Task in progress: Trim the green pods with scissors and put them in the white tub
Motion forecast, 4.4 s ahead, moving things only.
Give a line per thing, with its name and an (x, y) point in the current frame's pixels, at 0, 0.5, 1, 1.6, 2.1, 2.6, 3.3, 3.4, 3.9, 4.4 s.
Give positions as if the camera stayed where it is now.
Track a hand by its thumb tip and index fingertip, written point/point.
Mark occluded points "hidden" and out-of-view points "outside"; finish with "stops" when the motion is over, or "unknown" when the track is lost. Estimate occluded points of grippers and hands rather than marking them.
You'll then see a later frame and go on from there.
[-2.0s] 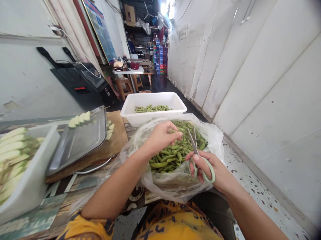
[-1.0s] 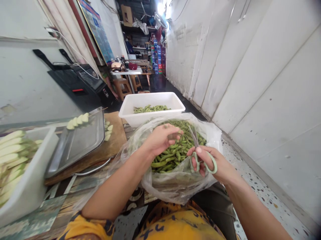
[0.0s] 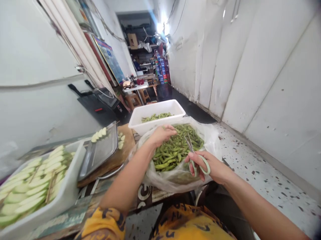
green-handled scissors: (195, 157) (190, 152) (192, 149) (194, 149) (192, 152) (187, 154) (187, 154) (187, 152) (183, 151) (188, 151)
green bean pod: (175, 131) (180, 136) (182, 136) (143, 103) hidden hidden hidden hidden hidden hidden
green bean pod: hidden hidden hidden hidden hidden (176, 141) (175, 140) (173, 139) (174, 137) (166, 139)
left hand: (177, 133)/(176, 132) (182, 135)/(180, 133) (184, 137)/(183, 134) (149, 106)/(144, 100) (166, 156)/(166, 155) (175, 143)/(175, 144) (177, 144)/(175, 144) (176, 139)/(172, 139) (177, 136)/(170, 137) (167, 136)/(166, 135)
right hand: (187, 152)/(187, 164) (181, 147)/(182, 158) (183, 146)/(186, 158) (192, 139)/(184, 154) (189, 143)/(183, 157) (179, 150)/(180, 162) (178, 150)/(184, 162) (179, 148)/(181, 160) (175, 147)/(177, 159) (182, 146)/(181, 158)

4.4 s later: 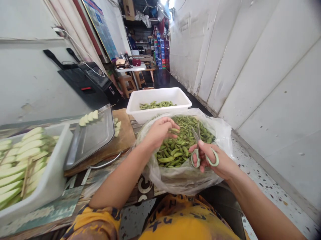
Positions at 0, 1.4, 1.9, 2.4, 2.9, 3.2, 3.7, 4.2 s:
green-handled scissors: (201, 147) (201, 149) (200, 149) (200, 149) (198, 149) (198, 149) (208, 148) (210, 148)
green bean pod: hidden (182, 128) (188, 136) (185, 133) (188, 136) (187, 134) (143, 64) hidden
left hand: (174, 128)/(175, 127) (179, 130)/(179, 136) (188, 137)/(183, 145) (187, 132)/(183, 133) (193, 134)/(186, 136) (193, 133)/(186, 136) (151, 67)/(144, 67) (182, 148)/(190, 148)
right hand: (196, 141)/(190, 153) (193, 144)/(191, 157) (192, 144)/(191, 156) (193, 144)/(190, 156) (189, 145)/(189, 157) (188, 145)/(190, 157) (205, 142)/(197, 154) (207, 142)/(199, 153)

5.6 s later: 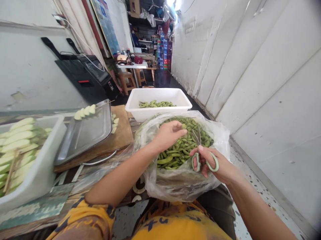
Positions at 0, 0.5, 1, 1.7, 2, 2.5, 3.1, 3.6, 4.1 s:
green bean pod: (184, 127) (187, 132) (186, 136) hidden hidden hidden hidden hidden hidden
green bean pod: hidden hidden hidden hidden (189, 137) (189, 137) (184, 133) (188, 137) (177, 132)
left hand: (188, 132)/(185, 132) (190, 130)/(184, 131) (187, 130)/(183, 131) (186, 138)/(187, 142) (191, 136)/(188, 146) (191, 137)/(189, 144) (191, 135)/(188, 133) (194, 139)/(190, 137) (183, 130)/(183, 127)
right hand: (196, 146)/(191, 157) (192, 147)/(188, 156) (195, 142)/(192, 154) (198, 147)/(192, 156) (195, 148)/(193, 160) (193, 152)/(197, 170) (197, 147)/(190, 158) (192, 149)/(194, 164) (197, 146)/(193, 157)

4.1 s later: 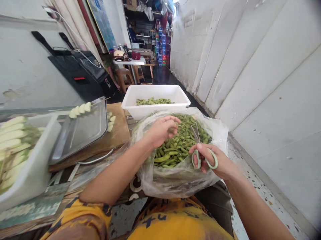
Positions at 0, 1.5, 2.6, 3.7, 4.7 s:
left hand: (180, 127)/(180, 124) (188, 137)/(188, 143) (189, 131)/(184, 132) (187, 148)/(184, 147) (188, 140)/(184, 143)
right hand: (194, 144)/(190, 155) (192, 147)/(191, 158) (191, 146)/(188, 158) (200, 145)/(195, 152) (189, 154)/(199, 162)

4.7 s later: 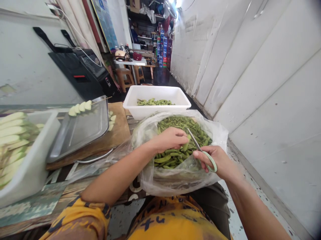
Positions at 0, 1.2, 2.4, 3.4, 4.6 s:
green-handled scissors: (201, 151) (205, 148) (201, 152) (198, 152) (212, 150)
green bean pod: (187, 141) (176, 133) hidden hidden hidden
left hand: (189, 142)/(185, 144) (183, 129)/(176, 129) (190, 136)/(186, 144) (196, 135)/(184, 134) (188, 143)/(191, 144)
right hand: (190, 156)/(200, 164) (199, 144)/(195, 154) (192, 152)/(197, 165) (190, 148)/(189, 159) (206, 145)/(200, 154)

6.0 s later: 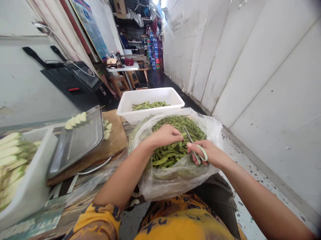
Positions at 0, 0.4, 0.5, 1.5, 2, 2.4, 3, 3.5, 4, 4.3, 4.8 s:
green-handled scissors: (194, 145) (194, 146) (196, 145) (200, 142) (199, 143) (197, 146) (196, 147) (195, 145) (196, 143) (200, 145) (204, 147)
green bean pod: (183, 136) (178, 124) (176, 125) (174, 129) hidden hidden hidden hidden hidden hidden hidden
green bean pod: hidden hidden hidden hidden hidden (183, 134) (182, 135) (178, 124) (178, 122) (165, 106) hidden
left hand: (184, 139)/(179, 145) (184, 131)/(179, 129) (186, 129)/(178, 126) (176, 132)/(178, 134) (183, 139)/(180, 139) (188, 135)/(183, 139) (187, 137)/(178, 141) (185, 124)/(180, 126) (181, 124)/(176, 128) (165, 106)/(166, 113) (160, 95)/(158, 102)
right hand: (184, 145)/(189, 154) (185, 146)/(188, 154) (186, 144)/(188, 153) (194, 137)/(190, 148) (191, 139)/(190, 150) (188, 146)/(190, 156) (186, 150)/(196, 158) (186, 143)/(186, 154) (189, 139)/(190, 151) (194, 140)/(190, 150) (198, 143)/(193, 154)

